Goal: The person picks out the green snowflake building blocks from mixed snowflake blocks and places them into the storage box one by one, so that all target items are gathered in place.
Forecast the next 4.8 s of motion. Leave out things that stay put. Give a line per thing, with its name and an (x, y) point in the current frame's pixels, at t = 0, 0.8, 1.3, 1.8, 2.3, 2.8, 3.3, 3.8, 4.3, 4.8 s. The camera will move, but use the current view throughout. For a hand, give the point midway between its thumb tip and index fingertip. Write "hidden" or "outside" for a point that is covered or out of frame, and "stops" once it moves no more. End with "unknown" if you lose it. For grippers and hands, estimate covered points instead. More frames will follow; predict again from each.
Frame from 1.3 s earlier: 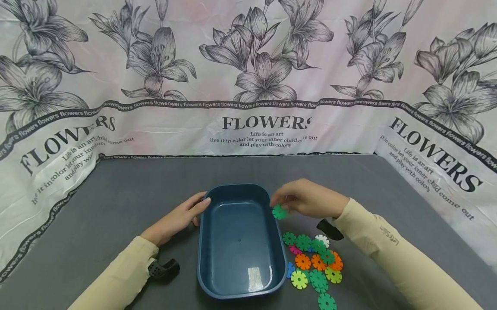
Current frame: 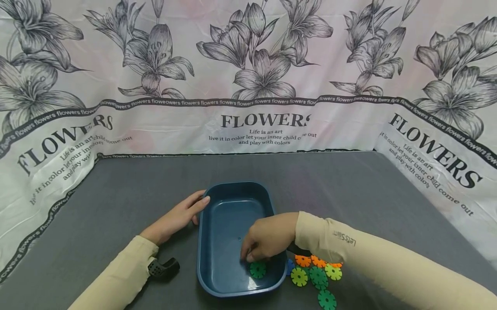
green snowflake block: (318, 243) (318, 243) (317, 241) (305, 219) (257, 227) (254, 250) stops
right hand: (249, 260) (317, 241) (319, 242) (303, 216) (257, 222) (255, 245) (253, 241) (303, 236) (327, 256) (329, 252)

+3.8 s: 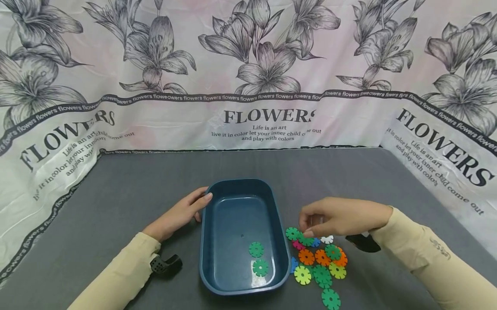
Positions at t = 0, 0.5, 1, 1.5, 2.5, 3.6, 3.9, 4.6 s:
green snowflake block: (332, 251) (333, 252) (336, 247) (321, 215) (254, 225) (257, 236) stops
right hand: (308, 235) (332, 255) (333, 251) (318, 219) (255, 219) (255, 219) (288, 230) (307, 240)

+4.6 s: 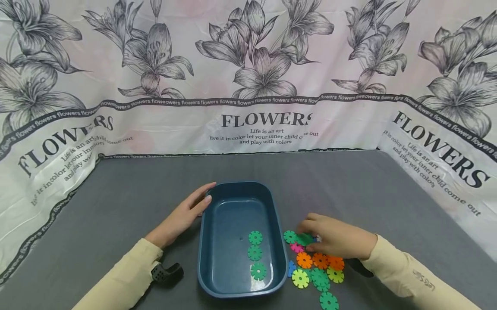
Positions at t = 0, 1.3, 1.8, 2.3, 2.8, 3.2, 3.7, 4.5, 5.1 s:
green snowflake block: (305, 239) (285, 200) (259, 200) (252, 216) (252, 223) stops
green snowflake block: (318, 276) (318, 276) (318, 276) (318, 276) (318, 276) (318, 276) (318, 276) (318, 275) (301, 227)
right hand: (304, 243) (285, 198) (258, 196) (252, 211) (249, 218) (249, 217) (295, 224) (316, 277) (302, 223)

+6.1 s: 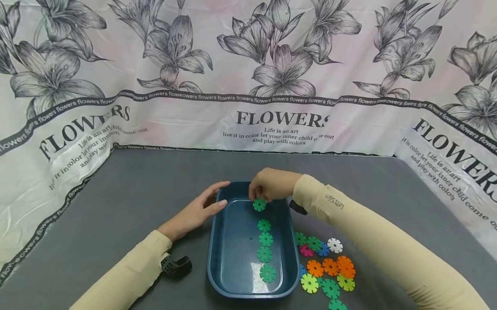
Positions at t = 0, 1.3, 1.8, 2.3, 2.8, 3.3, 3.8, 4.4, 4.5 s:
green snowflake block: (259, 204) (262, 214) stops
green snowflake block: (331, 288) (331, 288) (331, 288) (332, 288) (327, 270) (272, 242) (252, 260) (244, 271) (244, 271)
right hand: (260, 196) (271, 200) (326, 271) (328, 292) (326, 265) (273, 236) (253, 252) (241, 258) (240, 258)

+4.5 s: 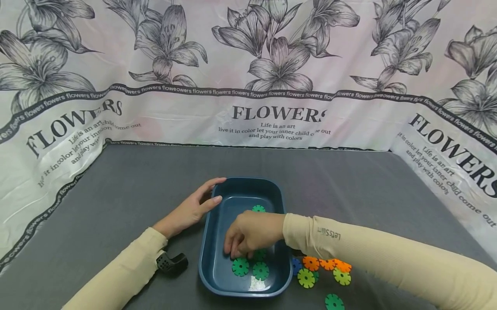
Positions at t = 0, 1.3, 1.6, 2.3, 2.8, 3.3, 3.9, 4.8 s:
green snowflake block: (335, 302) (335, 302) (332, 302) (278, 221) (243, 232) (239, 250) stops
right hand: (237, 255) (326, 304) (328, 300) (280, 214) (244, 225) (240, 240) (247, 229) (310, 238)

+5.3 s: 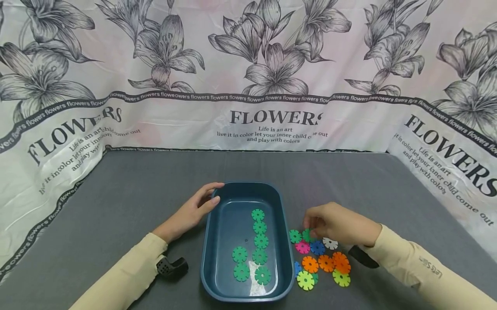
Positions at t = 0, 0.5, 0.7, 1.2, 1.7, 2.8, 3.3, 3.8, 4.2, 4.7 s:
green snowflake block: (308, 234) (288, 192) (265, 197) (236, 226) (239, 237) stops
green snowflake block: (294, 236) (294, 236) (294, 236) (294, 236) (294, 236) (294, 236) (293, 235) (296, 219) (269, 188) (239, 219)
right hand: (310, 232) (290, 188) (267, 191) (239, 217) (242, 228) (305, 231) (295, 237) (301, 214) (273, 183) (242, 209)

